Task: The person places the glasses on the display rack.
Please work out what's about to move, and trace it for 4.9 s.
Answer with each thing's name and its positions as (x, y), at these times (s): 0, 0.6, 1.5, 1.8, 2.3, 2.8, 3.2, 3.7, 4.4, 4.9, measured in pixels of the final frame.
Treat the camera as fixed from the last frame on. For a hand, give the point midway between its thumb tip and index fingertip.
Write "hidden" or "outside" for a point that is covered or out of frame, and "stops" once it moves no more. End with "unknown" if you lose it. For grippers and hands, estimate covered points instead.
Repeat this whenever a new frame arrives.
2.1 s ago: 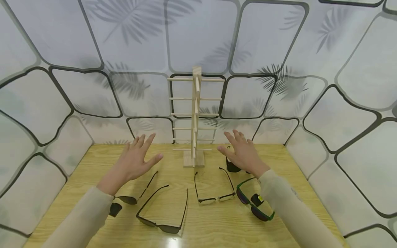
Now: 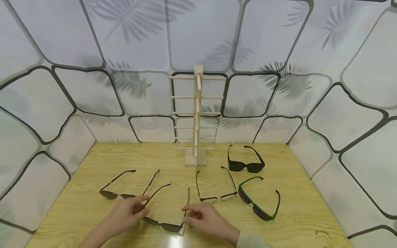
black plastic-frame sunglasses: (159, 224) (160, 224) (165, 218) (168, 214) (176, 203) (185, 194) (189, 183) (191, 173) (193, 166) (194, 162)
left hand: (152, 205) (152, 206) (154, 205) (157, 200) (165, 191) (172, 182) (176, 173) (179, 164) (180, 157) (181, 154)
right hand: (182, 213) (181, 216) (185, 206) (188, 203) (195, 192) (203, 182) (207, 171) (208, 162) (210, 155) (210, 154)

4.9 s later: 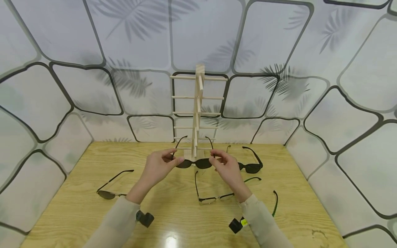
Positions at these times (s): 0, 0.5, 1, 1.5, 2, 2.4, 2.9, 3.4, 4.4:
black plastic-frame sunglasses: (194, 163) (195, 159) (195, 156) stops
left hand: (181, 154) (183, 151) (183, 148) (183, 147) (183, 146) (184, 146) (182, 145) (167, 148) (117, 170)
right hand: (209, 154) (210, 152) (211, 149) (210, 148) (210, 147) (211, 147) (212, 147) (213, 153) (177, 178)

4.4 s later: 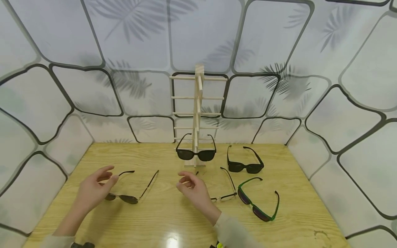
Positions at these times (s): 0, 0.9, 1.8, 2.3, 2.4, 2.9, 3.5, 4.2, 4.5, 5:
metal-frame aviator sunglasses: (118, 196) (118, 196) (118, 197) (118, 196) (118, 197) (120, 194) (127, 187) (137, 178) (146, 173) (155, 169)
left hand: (117, 171) (105, 179) (108, 184) (108, 184) (107, 184) (109, 184) (114, 178) (120, 170) (124, 167) (135, 162)
right hand: (177, 179) (146, 193) (138, 197) (138, 196) (138, 196) (142, 191) (148, 180) (159, 169) (169, 165) (179, 160)

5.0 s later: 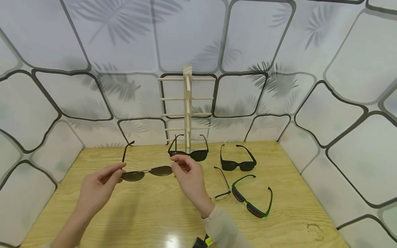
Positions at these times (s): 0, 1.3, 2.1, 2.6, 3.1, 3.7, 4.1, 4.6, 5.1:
metal-frame aviator sunglasses: (146, 172) (178, 156) (183, 153) (186, 147) (187, 145) stops
left hand: (126, 166) (155, 151) (163, 147) (165, 145) (166, 143) stops
right hand: (171, 161) (200, 149) (206, 145) (207, 141) (208, 139) stops

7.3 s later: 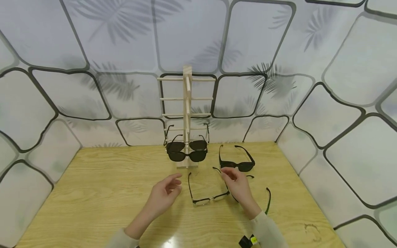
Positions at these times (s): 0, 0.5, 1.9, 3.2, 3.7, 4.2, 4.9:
clear-lens half-rim eyeglasses: (212, 199) (212, 199) (208, 202) (205, 203) (203, 203) (200, 199) (198, 184)
left hand: (183, 180) (189, 187) (191, 198) (187, 199) (184, 196) (181, 189) (176, 173)
right hand: (220, 172) (222, 179) (217, 189) (218, 187) (218, 186) (218, 183) (218, 168)

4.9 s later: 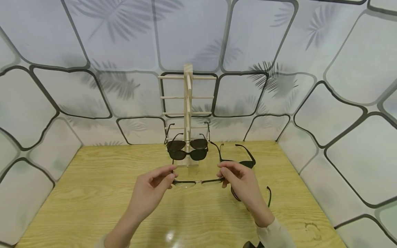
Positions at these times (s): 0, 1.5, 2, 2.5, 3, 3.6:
clear-lens half-rim eyeglasses: (198, 183) (193, 153) (191, 145) (190, 141) (189, 135) (188, 131)
left hand: (177, 172) (172, 150) (171, 142) (171, 136) (170, 131) (170, 127)
right hand: (219, 167) (215, 140) (209, 135) (208, 132) (207, 128) (207, 125)

